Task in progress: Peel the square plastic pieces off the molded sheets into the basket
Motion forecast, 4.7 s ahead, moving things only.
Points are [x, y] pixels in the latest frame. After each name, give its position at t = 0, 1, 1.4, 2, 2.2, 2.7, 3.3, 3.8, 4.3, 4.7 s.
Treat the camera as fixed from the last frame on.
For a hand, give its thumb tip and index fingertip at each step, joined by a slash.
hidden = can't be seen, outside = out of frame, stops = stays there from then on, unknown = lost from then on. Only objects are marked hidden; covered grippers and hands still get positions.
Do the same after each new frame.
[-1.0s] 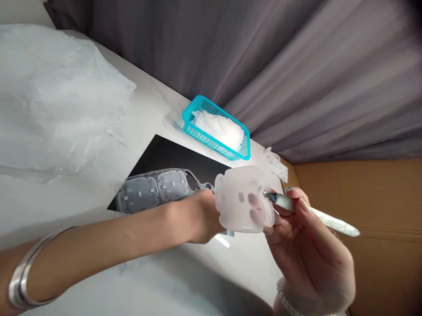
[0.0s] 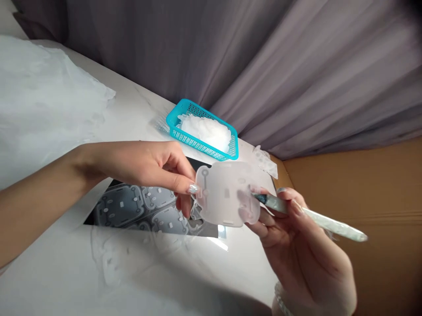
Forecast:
white-handled craft knife: [310, 216] [251, 156] [247, 202] [274, 202] [236, 235] [215, 242] [190, 268] [193, 271] [185, 270] [238, 231]
translucent molded plastic sheet: [145, 219] [155, 222] [156, 222] [174, 199] [172, 195] [172, 195] [171, 195] [171, 196] [170, 194] [173, 195]
square translucent plastic piece: [228, 193] [215, 136] hidden hidden hidden hidden hidden hidden hidden hidden
square translucent plastic piece: [170, 230] [170, 230] [170, 230] [191, 207] [188, 202] [188, 202] [188, 202] [188, 202] [187, 201] [200, 201]
square translucent plastic piece: [158, 197] hidden hidden [176, 174] stops
left hand: [196, 190]/[197, 219] [187, 193]/[205, 181] [192, 191]/[198, 191] [183, 197]/[189, 196] [164, 231]/[178, 217] [163, 235]/[177, 217] [161, 234]/[175, 218] [163, 235]/[177, 216] [164, 234]/[173, 218] [162, 233]/[178, 216]
right hand: [293, 201]/[283, 195] [230, 141]/[225, 134] [228, 189]/[219, 188] [252, 187]/[246, 175] [209, 210]/[204, 200] [187, 219]/[180, 212] [182, 232]/[170, 223] [183, 236]/[171, 224] [181, 232]/[172, 218] [217, 206]/[208, 198]

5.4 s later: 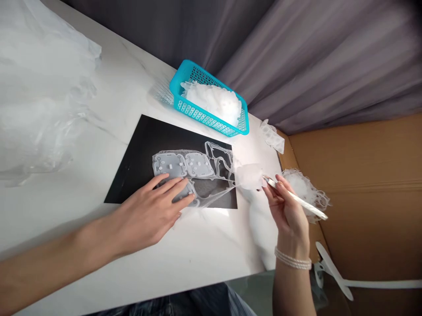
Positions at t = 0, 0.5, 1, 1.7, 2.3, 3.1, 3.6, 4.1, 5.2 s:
white-handled craft knife: [297, 198] [300, 226] [257, 218] [264, 221] [258, 216] [262, 213] [251, 222] [262, 218] [269, 215]
square translucent plastic piece: [250, 177] [196, 193] [194, 195] [192, 196] [196, 201] [208, 192] [211, 200] [210, 202] [208, 203]
left hand: [183, 209]/[197, 198] [213, 186]/[215, 186] [214, 197]/[213, 202] [209, 195]/[216, 183] [210, 193]/[218, 181] [205, 188]/[216, 187] [202, 193]/[215, 191] [203, 193]/[218, 192] [199, 189]/[211, 188]
right hand: [279, 181]/[279, 177] [256, 189]/[247, 200] [218, 194]/[244, 203] [227, 194]/[249, 210] [221, 202]/[247, 217] [236, 190]/[255, 199] [214, 213]/[210, 226] [232, 206]/[244, 219] [237, 195]/[252, 204]

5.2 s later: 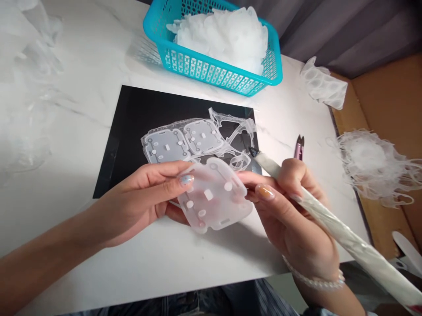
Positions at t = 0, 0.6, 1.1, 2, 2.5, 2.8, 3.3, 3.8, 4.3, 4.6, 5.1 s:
white-handled craft knife: [333, 226] [322, 230] [297, 178] [273, 126] [219, 139] [200, 132] [194, 138] [191, 167] [189, 177] [177, 178] outside
translucent molded plastic sheet: [198, 145] [198, 145] [196, 160] [196, 154] [186, 162] [185, 159] [188, 156] [183, 157] [192, 155] [192, 153] [176, 163]
square translucent plastic piece: [202, 136] [202, 136] [202, 136] [175, 128] [150, 128] [150, 128] [150, 128] [150, 128] [150, 128] [146, 124] [345, 100]
left hand: [195, 178]/[215, 174] [200, 179]/[212, 167] [147, 135]/[164, 117] [134, 133]/[144, 127] [135, 163]/[159, 146] [143, 173]/[160, 149] [152, 176]/[163, 151] [142, 180]/[160, 154] [147, 176]/[159, 149] [145, 174]/[158, 150] [148, 174]/[164, 149]
right hand: [258, 185]/[290, 199] [235, 189]/[273, 196] unknown

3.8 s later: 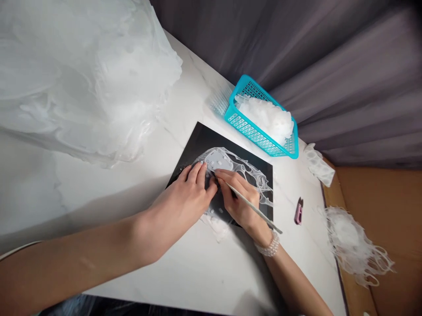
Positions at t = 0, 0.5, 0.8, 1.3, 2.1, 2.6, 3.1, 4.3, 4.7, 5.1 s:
white-handled craft knife: [246, 201] [235, 207] [228, 204] [418, 238] [389, 189] [379, 190] [376, 178] [288, 251] [279, 209] [328, 225]
translucent molded plastic sheet: [223, 186] [226, 185] [227, 184] [211, 187] [222, 196] [226, 194] [224, 191] [225, 185] [224, 180] [227, 180]
square translucent plastic piece: [218, 162] [218, 162] [221, 159] [341, 189] [281, 175] [279, 178] [281, 157] hidden hidden hidden
square translucent plastic piece: [223, 207] [223, 207] [223, 207] [223, 207] [223, 207] [223, 207] [223, 207] [243, 217] [255, 210] [255, 210]
left hand: [196, 195]/[211, 179] [191, 191]/[206, 173] [190, 189]/[204, 173] [192, 190]/[209, 174] [233, 169]/[258, 172] [247, 174]/[266, 176] [239, 158]/[245, 167] [237, 133]/[226, 142] [234, 156]/[236, 148] [221, 171]/[221, 162]
right hand: [222, 183]/[214, 177] [217, 183]/[207, 171] [216, 183]/[203, 170] [364, 188]/[363, 187] [351, 168]/[331, 159] [346, 170]/[337, 161] [349, 152]/[339, 141] [259, 231]/[241, 220] [266, 196]/[255, 188] [292, 205]/[272, 200]

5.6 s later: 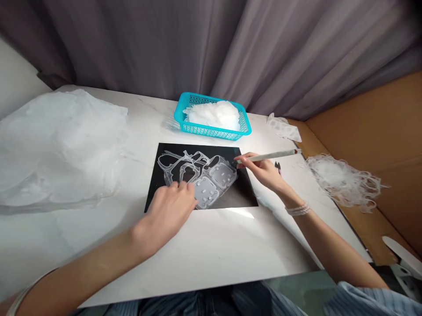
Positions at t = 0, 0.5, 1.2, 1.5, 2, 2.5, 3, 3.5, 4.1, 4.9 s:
white-handled craft knife: [267, 156] [244, 184] [237, 209] [236, 209] [234, 201] [308, 163] [271, 253] [307, 227] [296, 229] [268, 214]
square translucent plastic piece: [222, 175] [221, 172] [221, 172] [221, 172] [221, 169] [255, 168] [208, 192] [210, 201] [212, 202] [218, 196]
left hand: [195, 197]/[188, 199] [211, 202]/[215, 186] [210, 203]/[214, 186] [213, 202]/[214, 185] [211, 203]/[216, 184] [212, 200]/[220, 186] [211, 187]/[220, 176] [218, 190]/[217, 186] [223, 195]/[225, 190] [223, 187]/[220, 169]
right hand: [242, 159]/[236, 162] [220, 180]/[215, 181] [222, 192]/[214, 187] [222, 192]/[213, 183] [224, 183]/[213, 176] [283, 157]/[274, 152] [239, 219]/[222, 214] [250, 200]/[231, 193] [244, 204]/[229, 196] [231, 194]/[253, 197]

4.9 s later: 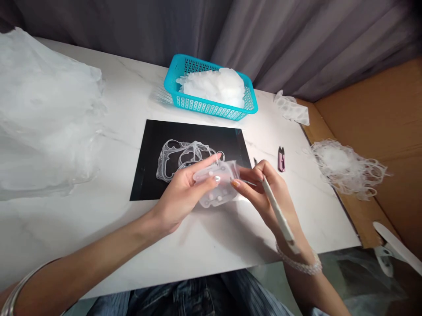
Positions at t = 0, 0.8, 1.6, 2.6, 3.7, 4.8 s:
white-handled craft knife: [276, 207] [263, 180] [246, 195] [255, 216] [247, 198] [243, 215]
translucent molded plastic sheet: [188, 161] [192, 159] [191, 158] [203, 155] [191, 151] [193, 153]
square translucent plastic piece: [216, 183] [230, 149] stops
left hand: [223, 175]/[220, 152] [197, 192]/[203, 178] [198, 195]/[203, 178] [181, 128]/[186, 126] [198, 193]/[207, 182] [200, 194]/[205, 185]
right hand: [232, 182]/[258, 186] [229, 160]/[223, 152] [213, 180]/[206, 178] [231, 195]/[226, 199] [216, 182]/[208, 182] [219, 190]/[210, 186]

